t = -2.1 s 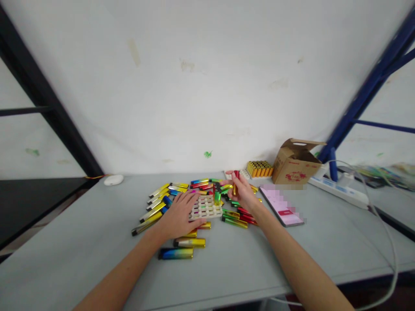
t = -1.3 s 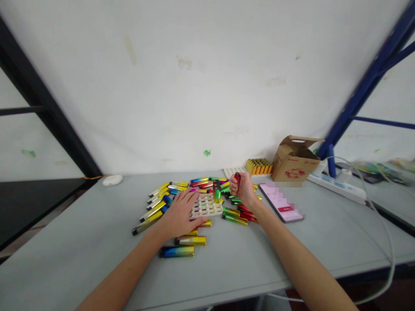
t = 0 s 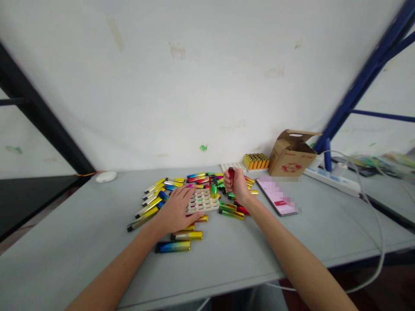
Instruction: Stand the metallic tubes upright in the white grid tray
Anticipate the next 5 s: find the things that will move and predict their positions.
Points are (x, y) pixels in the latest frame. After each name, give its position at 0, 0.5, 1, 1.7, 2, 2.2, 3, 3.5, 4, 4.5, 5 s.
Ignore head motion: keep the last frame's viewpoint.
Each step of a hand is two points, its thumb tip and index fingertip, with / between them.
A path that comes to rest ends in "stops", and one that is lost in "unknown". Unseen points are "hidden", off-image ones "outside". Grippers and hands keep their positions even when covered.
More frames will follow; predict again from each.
red and gold metallic tube: (231, 175) (219, 176) (204, 176) (205, 183) stops

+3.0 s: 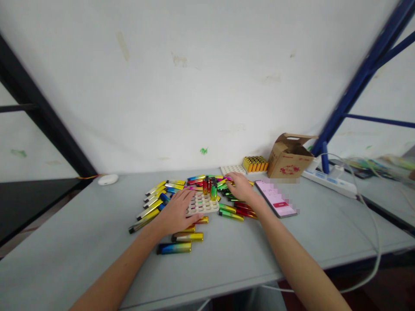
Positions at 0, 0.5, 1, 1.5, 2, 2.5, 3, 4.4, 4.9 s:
red and gold metallic tube: hidden hidden hidden hidden (246, 178) (241, 176) (229, 173) (232, 177) (233, 178)
right hand: (227, 183)/(224, 178) (220, 185)/(220, 183) (233, 175)/(232, 173) (233, 176)/(231, 175) (242, 179)/(242, 179) (242, 175)/(239, 175) (223, 172)/(221, 178) (233, 167)/(231, 179) (231, 170)/(234, 180)

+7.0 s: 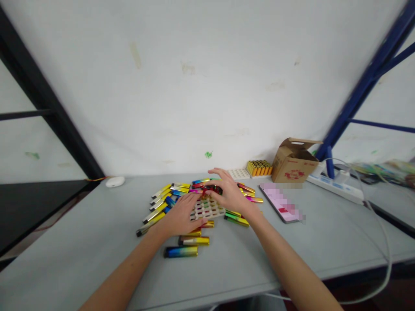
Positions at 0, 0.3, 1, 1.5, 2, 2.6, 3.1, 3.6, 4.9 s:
red and gold metallic tube: (246, 188) (246, 188) (246, 183) (246, 181) (234, 181) (234, 183) (235, 183) (236, 183) (234, 179)
right hand: (207, 192)/(203, 186) (209, 191)/(204, 187) (242, 181)/(239, 177) (244, 181)/(243, 185) (234, 168)/(230, 180) (231, 173)/(232, 186) (233, 174)/(236, 187) (232, 175)/(235, 185) (236, 169)/(230, 172)

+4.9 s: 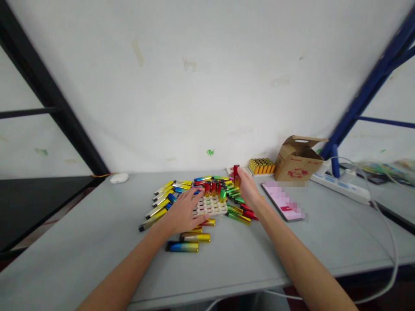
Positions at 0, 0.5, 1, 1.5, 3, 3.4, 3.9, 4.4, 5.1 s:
red and gold metallic tube: (236, 176) (200, 183) (201, 187) (203, 190) stops
red and gold metallic tube: hidden hidden hidden hidden (257, 213) (257, 213) (257, 212) (253, 207) (255, 177)
right hand: (238, 166)/(232, 169) (200, 180)/(199, 178) (201, 189)/(198, 187) (202, 189)/(201, 187) (246, 214)/(248, 210) (246, 214)/(253, 216) (248, 211)/(252, 214) (247, 202)/(253, 210) (259, 169)/(254, 174)

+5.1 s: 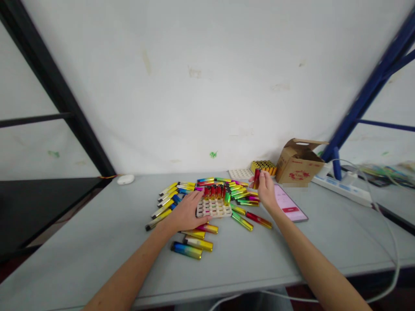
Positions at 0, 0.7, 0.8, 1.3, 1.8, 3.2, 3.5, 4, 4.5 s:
red and gold metallic tube: (257, 179) (247, 172) (248, 173) (247, 175) (245, 177) (245, 177) (245, 176) (242, 176) (236, 179)
right hand: (261, 171)/(256, 176) (245, 164)/(242, 169) (249, 162)/(244, 172) (248, 164)/(248, 176) (246, 168)/(246, 179) (246, 167)/(245, 178) (245, 166)/(245, 177) (241, 168)/(242, 176) (235, 172)/(236, 181)

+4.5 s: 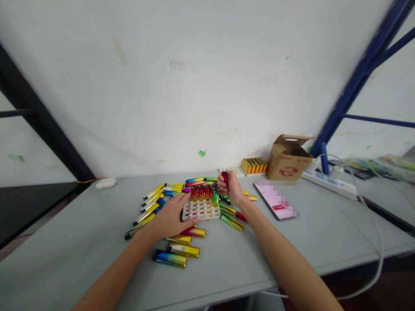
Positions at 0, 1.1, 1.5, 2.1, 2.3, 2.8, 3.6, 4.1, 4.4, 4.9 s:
red and gold metallic tube: (225, 179) (231, 175) (231, 175) (219, 172) (189, 185) (187, 193) stops
right hand: (224, 171)/(225, 180) (232, 166)/(228, 174) (232, 162)/(227, 170) (218, 163)/(207, 166) (186, 184)/(182, 182) (187, 193)/(183, 191) (222, 176)/(219, 173) (232, 193)/(232, 198) (232, 199)/(231, 201) (230, 199)/(228, 201)

